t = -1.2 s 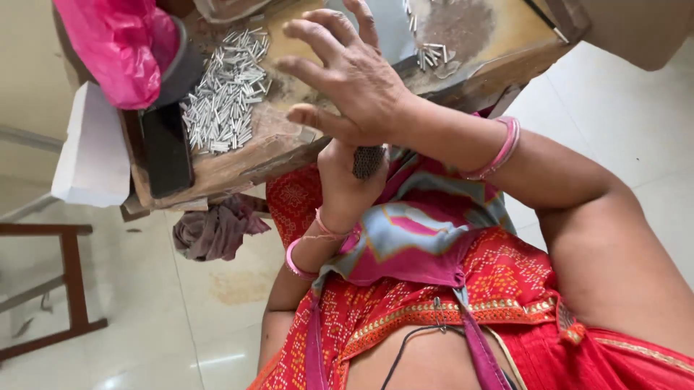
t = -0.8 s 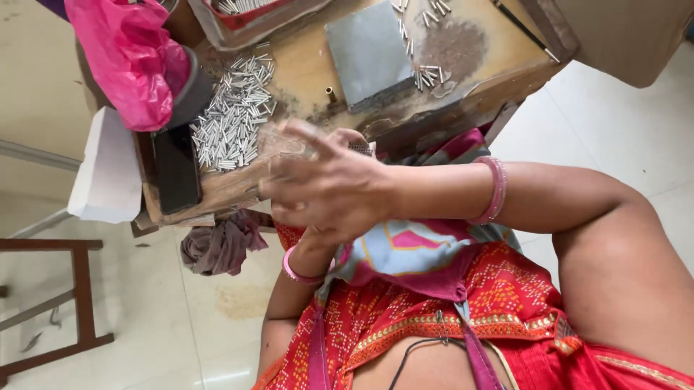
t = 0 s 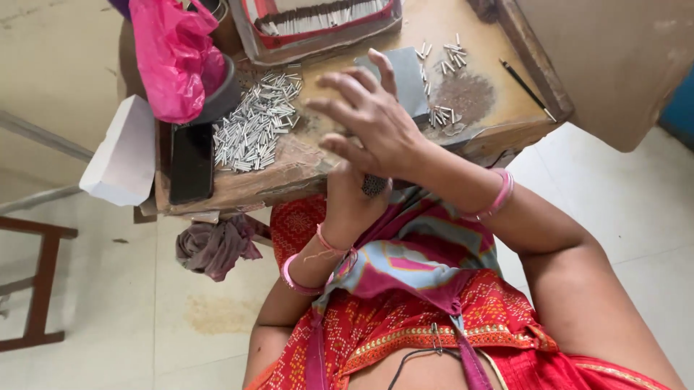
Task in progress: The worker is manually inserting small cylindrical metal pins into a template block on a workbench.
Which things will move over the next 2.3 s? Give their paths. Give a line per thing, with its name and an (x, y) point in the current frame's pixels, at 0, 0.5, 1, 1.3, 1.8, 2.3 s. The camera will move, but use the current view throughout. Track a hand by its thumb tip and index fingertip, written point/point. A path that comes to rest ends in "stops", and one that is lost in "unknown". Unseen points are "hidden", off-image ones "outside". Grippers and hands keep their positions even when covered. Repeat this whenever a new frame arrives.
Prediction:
bundle of small metal pins: (374, 185) hidden hidden hidden hidden (384, 211)
left hand: (386, 177)/(381, 156) (393, 165)/(381, 148) (398, 178)/(402, 162) (408, 192)/(406, 168) (422, 217)/(418, 200) (396, 218)/(398, 213)
right hand: (320, 163)/(305, 132) (345, 152)/(332, 133) (350, 155)/(329, 121) (349, 180)/(337, 149) (366, 213)/(357, 189) (461, 210)/(459, 202)

